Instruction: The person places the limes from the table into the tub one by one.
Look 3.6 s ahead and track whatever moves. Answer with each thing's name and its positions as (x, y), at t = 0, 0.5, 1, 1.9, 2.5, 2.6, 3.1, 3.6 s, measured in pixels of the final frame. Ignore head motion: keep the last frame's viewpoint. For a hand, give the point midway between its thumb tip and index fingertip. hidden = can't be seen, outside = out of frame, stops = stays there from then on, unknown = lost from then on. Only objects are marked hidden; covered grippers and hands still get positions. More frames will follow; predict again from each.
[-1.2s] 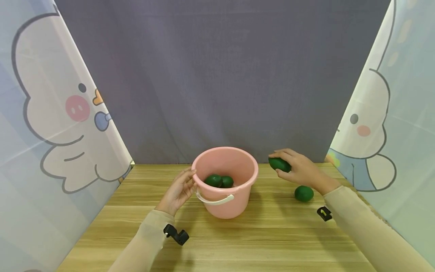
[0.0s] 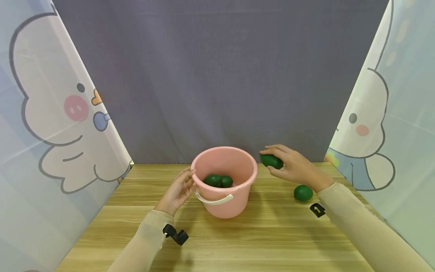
dark green oval lime: (271, 161) (267, 160) (263, 159) (255, 159) (249, 160) (248, 160) (244, 158) (241, 159)
right hand: (267, 162) (262, 161) (259, 161) (249, 161) (243, 161) (242, 161) (238, 161) (235, 161)

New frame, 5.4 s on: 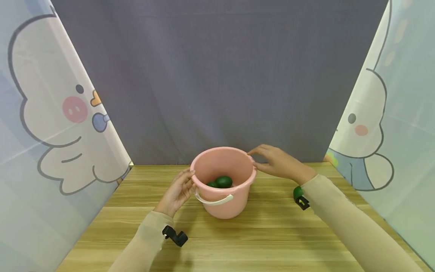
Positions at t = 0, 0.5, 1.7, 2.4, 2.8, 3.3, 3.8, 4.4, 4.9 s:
right hand: (252, 162) (263, 163) (280, 171) (291, 178) (295, 183) (297, 189) (297, 192) (299, 197) (300, 198)

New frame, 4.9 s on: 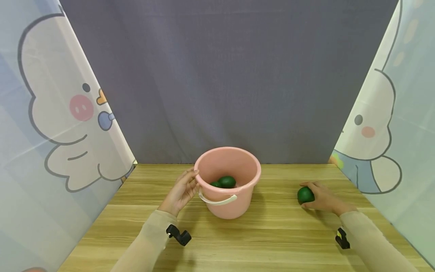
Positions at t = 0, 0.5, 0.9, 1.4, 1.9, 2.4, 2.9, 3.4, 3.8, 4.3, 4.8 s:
green round lime: (306, 195) (306, 195) (306, 195) (306, 195) (304, 194) (303, 192) (300, 189) (295, 186) (292, 184) (289, 182) (286, 180)
right hand: (305, 200) (304, 199) (304, 200) (303, 201) (302, 199) (300, 197) (297, 194) (293, 190) (289, 189) (285, 187) (283, 185)

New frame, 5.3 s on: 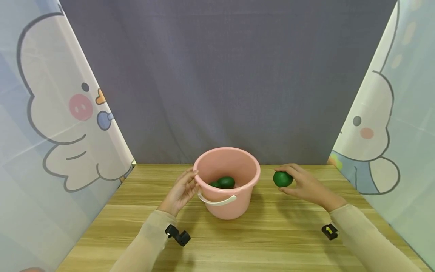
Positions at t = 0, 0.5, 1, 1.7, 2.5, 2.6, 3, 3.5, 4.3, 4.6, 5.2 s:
green round lime: (283, 178) (282, 177) (280, 176) (277, 174) (273, 169) (273, 168) (271, 166) (269, 164) (265, 161) (264, 160) (259, 159)
right hand: (281, 183) (279, 181) (278, 180) (274, 178) (271, 172) (270, 172) (268, 170) (266, 167) (262, 165) (260, 164) (256, 163)

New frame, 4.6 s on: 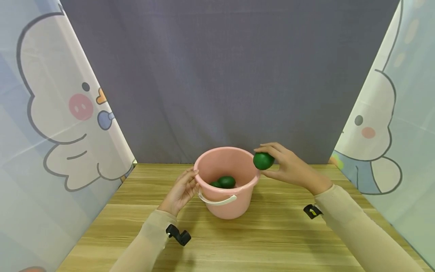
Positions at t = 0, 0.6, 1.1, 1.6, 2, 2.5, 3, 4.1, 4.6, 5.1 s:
green round lime: (264, 160) (259, 159) (256, 158) (253, 158) (251, 157) (247, 157) (244, 157) (240, 183) stops
right hand: (260, 164) (256, 163) (252, 162) (248, 163) (246, 162) (243, 162) (240, 162) (241, 164) (244, 164) (249, 165)

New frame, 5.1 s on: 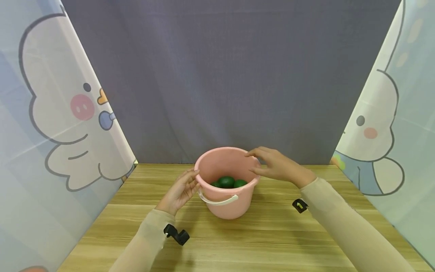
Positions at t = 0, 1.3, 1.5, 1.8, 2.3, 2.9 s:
right hand: (249, 166) (261, 172) (263, 173) (268, 174) (272, 178) (275, 184)

